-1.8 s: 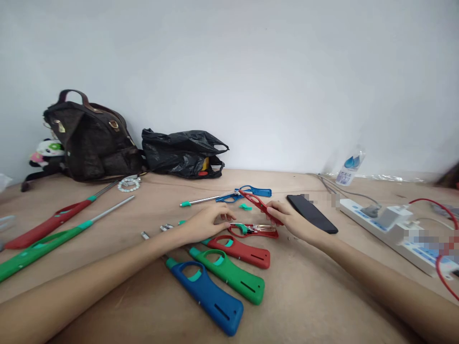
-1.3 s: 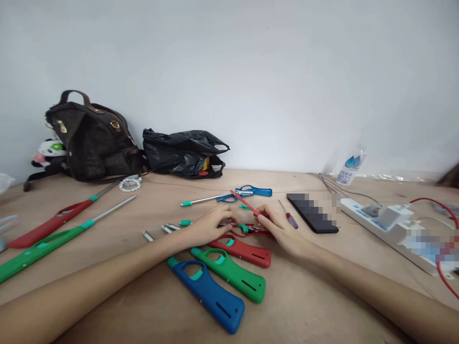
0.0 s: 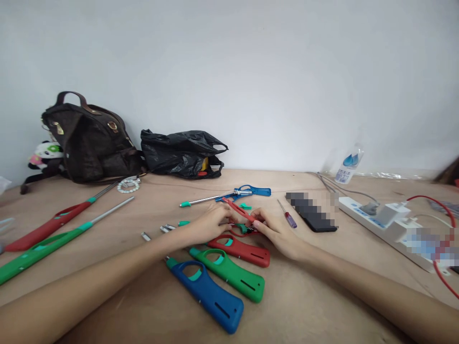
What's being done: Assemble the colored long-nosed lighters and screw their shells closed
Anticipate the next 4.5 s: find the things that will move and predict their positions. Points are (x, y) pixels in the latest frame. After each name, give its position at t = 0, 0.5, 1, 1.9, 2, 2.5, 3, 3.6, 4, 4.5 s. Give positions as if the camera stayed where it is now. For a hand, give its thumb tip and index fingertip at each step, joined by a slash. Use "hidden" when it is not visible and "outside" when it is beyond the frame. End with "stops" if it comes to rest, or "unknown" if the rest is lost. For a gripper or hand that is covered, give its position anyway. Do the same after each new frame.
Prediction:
red lighter shell half: (245, 214) (260, 193) (254, 222) (252, 226) (252, 226) (252, 226) (252, 227) (253, 226) (253, 221) hidden
left hand: (234, 227)/(242, 224) (226, 208)/(231, 206) (227, 220)/(230, 214) (227, 225)/(227, 225) (226, 225)/(227, 225) (224, 225)/(225, 225) (225, 225)/(223, 226) (222, 222)/(224, 223) (222, 218)/(224, 219) (222, 219)/(225, 223)
right hand: (253, 219)/(248, 223) (266, 202)/(263, 205) (257, 228)/(254, 222) (256, 234)/(251, 225) (255, 234)/(251, 225) (255, 233)/(252, 226) (257, 234)/(253, 226) (262, 233)/(260, 227) (263, 227)/(260, 226) (254, 227)/(252, 225)

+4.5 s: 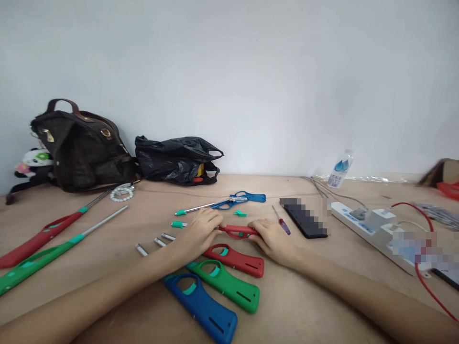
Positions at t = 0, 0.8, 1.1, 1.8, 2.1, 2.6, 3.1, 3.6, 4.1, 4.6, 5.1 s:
red long-nosed lighter: (235, 231) (235, 225) (233, 225) (232, 222) (242, 222) (248, 216) (245, 221) (235, 231) (238, 229) (237, 225) (244, 229)
left hand: (218, 229)/(222, 233) (218, 225)/(221, 230) (219, 223)/(224, 225) (227, 224)/(232, 227) (222, 216)/(224, 208) (205, 206)/(205, 211) (218, 222)/(212, 226) (228, 233)/(223, 239) (227, 233)/(224, 238) (229, 225)/(224, 226) (240, 229)/(243, 229)
right hand: (250, 235)/(248, 233) (250, 231)/(247, 231) (245, 230)/(244, 225) (238, 230)/(236, 228) (243, 227)/(246, 225) (249, 218)/(252, 219) (245, 223)/(248, 222) (237, 231)/(241, 233) (237, 230)/(243, 233) (238, 230)/(242, 227) (245, 231)/(242, 230)

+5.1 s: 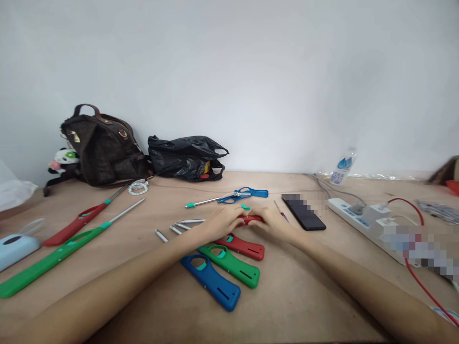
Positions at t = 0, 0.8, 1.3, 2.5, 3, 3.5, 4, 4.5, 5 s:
left hand: (243, 219)/(246, 220) (243, 227)/(249, 225) (242, 226)/(243, 230) stops
right hand: (248, 221)/(245, 220) (255, 228)/(251, 222) (287, 236)/(284, 237) (254, 217)/(258, 221) (254, 218)/(257, 222) (256, 218)/(259, 222) (254, 218)/(253, 223) (295, 199)/(293, 203) (288, 212)/(289, 211)

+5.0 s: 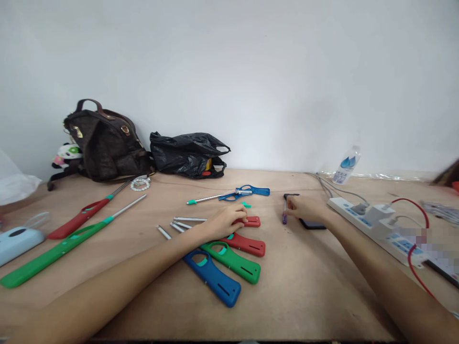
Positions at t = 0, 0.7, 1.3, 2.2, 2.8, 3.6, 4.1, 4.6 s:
small red-handled screwdriver: (285, 215) (276, 192) (265, 199) (259, 200) (259, 201) (265, 201) (257, 199) (259, 200)
left hand: (242, 224)/(244, 227) (243, 224)/(252, 224) stops
right hand: (289, 210)/(290, 210) (283, 179)/(280, 183) (266, 192)/(265, 196) (257, 188)/(254, 191) (259, 189)/(257, 192) (265, 191)/(257, 192) (256, 191)/(248, 191) (257, 192)/(249, 189)

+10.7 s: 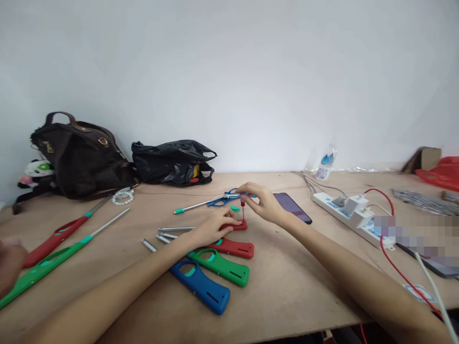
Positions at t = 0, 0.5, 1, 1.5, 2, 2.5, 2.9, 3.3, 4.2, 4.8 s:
red long-nosed lighter: (235, 226) (235, 226) (235, 226) (235, 226) (235, 227) (236, 227) (236, 227) (236, 227) (235, 229) (223, 229)
small red-handled screwdriver: (242, 204) (243, 204) (244, 202) (243, 204) (245, 204) (247, 205) (248, 204) (248, 205) (263, 206) (270, 211)
left hand: (234, 227)/(242, 227) (233, 227)/(242, 227) (233, 227)/(242, 226) (233, 227)/(242, 227) (233, 227)/(242, 227) (234, 228)/(243, 228) (233, 228)/(242, 228) (234, 228)/(242, 228) (232, 229)/(242, 227) (205, 202)/(210, 200)
right hand: (242, 196)/(236, 196) (240, 197)/(238, 194) (241, 195)/(241, 194) (238, 197)/(237, 196) (242, 198)/(241, 196) (243, 201)/(237, 201) (242, 197)/(242, 196) (247, 198)/(241, 197) (267, 213)/(264, 217) (246, 195)/(245, 190)

